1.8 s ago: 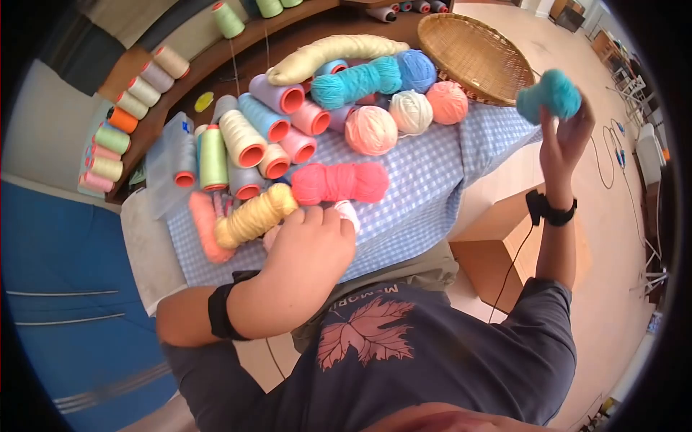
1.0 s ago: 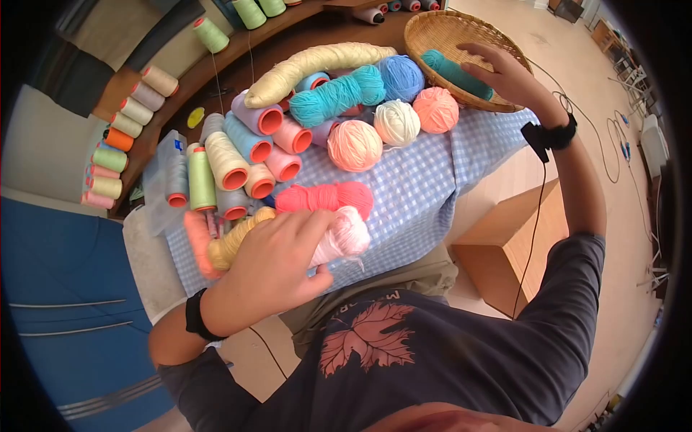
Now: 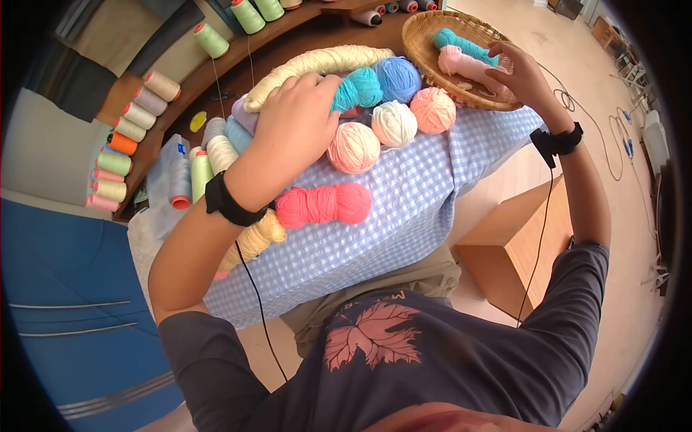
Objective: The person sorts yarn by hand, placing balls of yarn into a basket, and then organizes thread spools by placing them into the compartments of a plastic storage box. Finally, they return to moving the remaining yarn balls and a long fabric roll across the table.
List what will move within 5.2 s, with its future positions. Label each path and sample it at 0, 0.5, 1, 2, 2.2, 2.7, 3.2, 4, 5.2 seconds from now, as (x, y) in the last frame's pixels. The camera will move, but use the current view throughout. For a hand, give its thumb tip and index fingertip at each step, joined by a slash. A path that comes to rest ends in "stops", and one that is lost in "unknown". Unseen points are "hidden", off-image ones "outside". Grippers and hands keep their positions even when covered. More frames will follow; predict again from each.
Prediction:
pale pink yarn skein: (474, 70) (458, 59) stops
large teal yarn skein: (344, 94) (377, 83) (479, 54) (456, 75) stops
hot pink yarn skein: (323, 205) (323, 205) (350, 203) (372, 182) (402, 159) (493, 31) (480, 34) (458, 28) (458, 28)
yellow yarn skein: (252, 239) (252, 239) (252, 239) (252, 239) (252, 239) (280, 275) (299, 264) (379, 170) (510, 54)
left hand: (336, 113)/(335, 84) (361, 113)/(367, 62) (352, 206)/(354, 162) (367, 207)/(371, 157) (396, 186)/(396, 130) (290, 288)/(301, 250) (300, 284)/(313, 244) (396, 184)/(369, 112) (187, 266)/(180, 260)
right hand: (492, 70)/(494, 55) (465, 115)/(458, 56) (498, 82)/(495, 49) (463, 68)/(458, 58) (407, 177)/(387, 120) (507, 28)/(503, 24) (492, 36)/(488, 26) (463, 100)/(437, 62) (512, 59)/(516, 51)

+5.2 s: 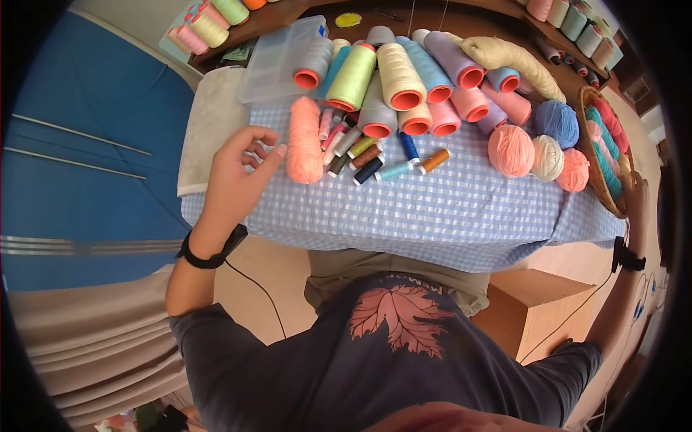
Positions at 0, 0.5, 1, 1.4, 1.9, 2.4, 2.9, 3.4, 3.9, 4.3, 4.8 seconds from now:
yellow yarn skein: (626, 171) (626, 186) stops
peach yarn skein: (304, 140) (282, 129) (586, 187) (601, 120) (595, 119) (609, 129) stops
coral yarn ball: (573, 170) (573, 170) (573, 170) (573, 170) (573, 170) (575, 173) (613, 172) (612, 130) (618, 137) stops
light peach yarn ball: (510, 150) (510, 150) (510, 150) (510, 150) (510, 150) (510, 150) (513, 157) (519, 158) (622, 179) (635, 169) (632, 160)
white yarn ball: (546, 158) (546, 158) (546, 158) (546, 158) (546, 158) (546, 158) (546, 158) (546, 158) (551, 164) (554, 169) (557, 173)
left hand: (282, 150)/(275, 139) (290, 148)/(266, 112) (557, 230)/(572, 180) (536, 183)/(549, 159) (534, 174)/(540, 150) (543, 143)/(548, 121) (507, 169)/(532, 147) (514, 176)/(536, 147) (608, 219)/(602, 157) (555, 203)/(572, 171) (552, 189)/(572, 164)
right hand: (626, 176)/(631, 172) (604, 186)/(609, 167) (594, 190)/(615, 150) (619, 107)/(615, 103) (604, 131)/(606, 123) (581, 197)/(584, 172) (605, 186)/(634, 165) (625, 143)/(626, 128) (610, 204)/(637, 160) (629, 178)/(646, 157) (627, 175)/(643, 155)

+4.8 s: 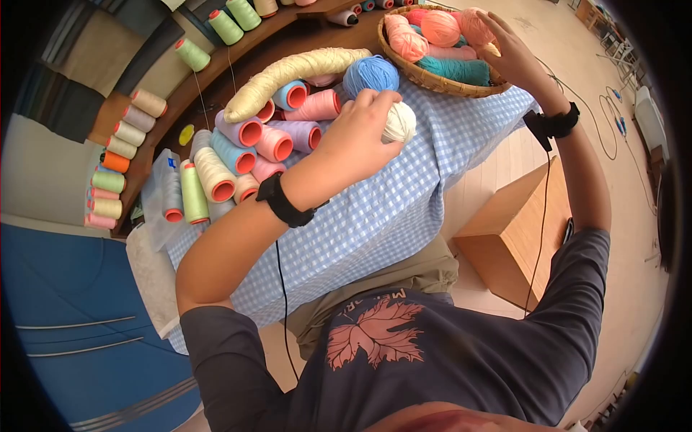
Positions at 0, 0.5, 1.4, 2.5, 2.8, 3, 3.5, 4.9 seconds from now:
white yarn ball: (395, 122) (403, 54) (481, 40) hidden hidden hidden (471, 36) (471, 36)
blue yarn ball: (371, 78) (374, 81) (379, 86) (439, 37) (452, 57) stops
long cream yarn hank: (291, 67) (291, 67) (291, 67) (291, 67) (291, 67) (292, 73) outside (417, 9)
left hand: (394, 141)/(396, 103) (426, 69)/(392, 29) (400, 80)/(383, 54) (446, 33)/(419, 5) (348, 24)/(327, 16) (327, 64)/(319, 53) outside (428, 48)/(423, 45)
right hand: (482, 45)/(480, 11) (483, 39)/(479, 10) (471, 47)/(488, 23) (452, 60)/(444, 10) (467, 76)/(455, 32) (460, 77)/(456, 31) (438, 11)/outside (471, 3)/(478, 10)

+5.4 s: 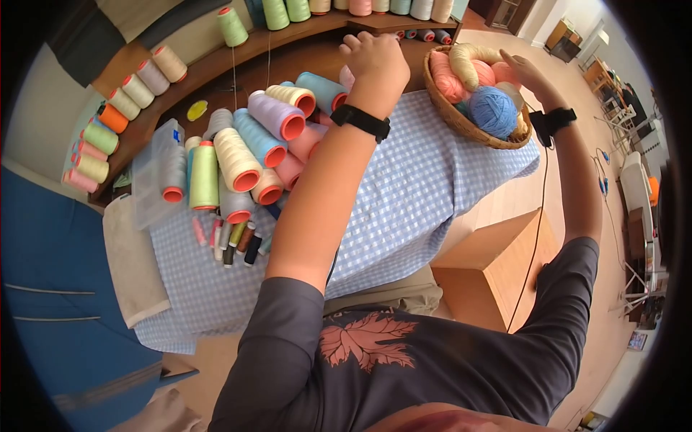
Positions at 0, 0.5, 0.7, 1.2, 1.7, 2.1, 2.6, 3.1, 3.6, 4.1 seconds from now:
long cream yarn hank: (465, 56) (465, 56) (471, 56) (487, 55) (479, 54) (479, 54) (464, 58) stops
small pale pink yarn ball: (348, 77) (362, 73) (479, 72) (554, 97) (531, 127) (529, 128) (527, 129) (524, 130) stops
left hand: (393, 56)/(386, 46) (397, 75)/(386, 74) (484, 57)/(469, 59) (503, 64)/(486, 70) (490, 77)/(479, 77) (487, 73)/(478, 72) (570, 137)/(551, 133) (396, 94)/(369, 94) (190, 152)/(176, 142) (192, 159)/(185, 157)
right hand: (501, 52)/(501, 60) (479, 64)/(475, 31) (474, 87)/(474, 32) (540, 103)/(555, 82) (530, 145)/(530, 108) (538, 135)/(544, 128) (541, 157)/(544, 149) (487, 143)/(495, 142) (206, 135)/(199, 113) (186, 164)/(198, 143)

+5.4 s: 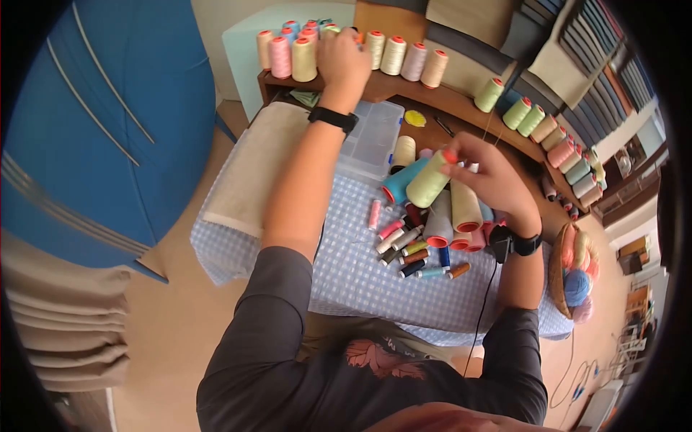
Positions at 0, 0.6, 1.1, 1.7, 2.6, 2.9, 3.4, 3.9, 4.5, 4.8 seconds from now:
gray thread cone with red core: (351, 45) (343, 58) stops
light green thread cone: (431, 179) (385, 73) (370, 61) (357, 55) (368, 46) stops
turquoise thread cone: (403, 183) (403, 183) (403, 183) (403, 183) (403, 183) (408, 187) (412, 104) (377, 69) (368, 59) (359, 55)
gray thread cone with black core: (450, 159) (450, 159) (450, 159) (450, 159) (450, 159) (451, 165) (450, 124) (403, 67) (382, 56) (379, 57)
left hand: (361, 42)/(353, 37) (344, 77)/(332, 82) (346, 83)/(333, 84) (346, 88)/(337, 91) (412, 140)/(397, 132) (418, 190)/(417, 167) (420, 104)/(410, 79) (384, 71)/(370, 53) (379, 91)/(366, 86) (371, 87)/(361, 82)
right hand: (443, 168)/(455, 162) (388, 64)/(399, 57) (362, 74)/(383, 63) (357, 72)/(372, 60) (433, 145)/(438, 140) (438, 156)/(457, 164) (441, 116)/(452, 126) (392, 69)/(409, 56) (378, 74)/(390, 68) (379, 74)/(386, 68)

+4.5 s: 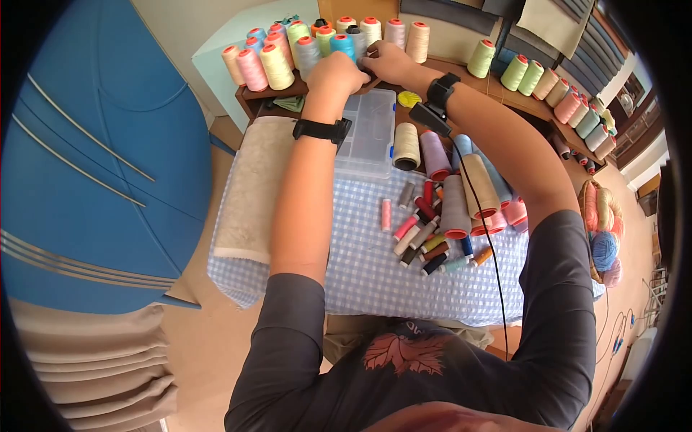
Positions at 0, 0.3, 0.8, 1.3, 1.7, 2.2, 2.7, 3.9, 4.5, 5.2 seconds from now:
cream thread cone with black core: (407, 146) (407, 146) (407, 146) (408, 154) (412, 159) (425, 113) (369, 52) (366, 60) stops
lavender thread cone: (435, 154) (435, 154) (435, 154) (439, 157) (446, 114) (442, 50) (438, 49) (445, 49) stops
lavender thread cone: (515, 176) (515, 176) (515, 176) (515, 176) (515, 176) (515, 176) (515, 176) (515, 175) (465, 59) (472, 57)
cream thread cone with red core: (479, 186) (479, 186) (479, 186) (479, 186) (479, 186) (479, 186) (479, 186) (477, 192) (480, 190) (475, 122)
left hand: (363, 81)/(349, 78) (354, 78)/(343, 75) (400, 95)/(385, 96) (421, 147)/(407, 130) (422, 150)/(409, 130) (441, 107)/(422, 86) (377, 57)/(363, 39) (492, 180)/(458, 171) (497, 180)/(480, 161) (490, 102)/(457, 87)
right hand: (358, 62)/(370, 52) (359, 62)/(366, 52) (430, 107)/(435, 102) (428, 145)/(430, 135) (442, 96)/(441, 92) (444, 38)/(450, 29) (438, 45)/(444, 28) (506, 179)/(506, 151) (459, 55)/(471, 38) (484, 132)/(464, 117)

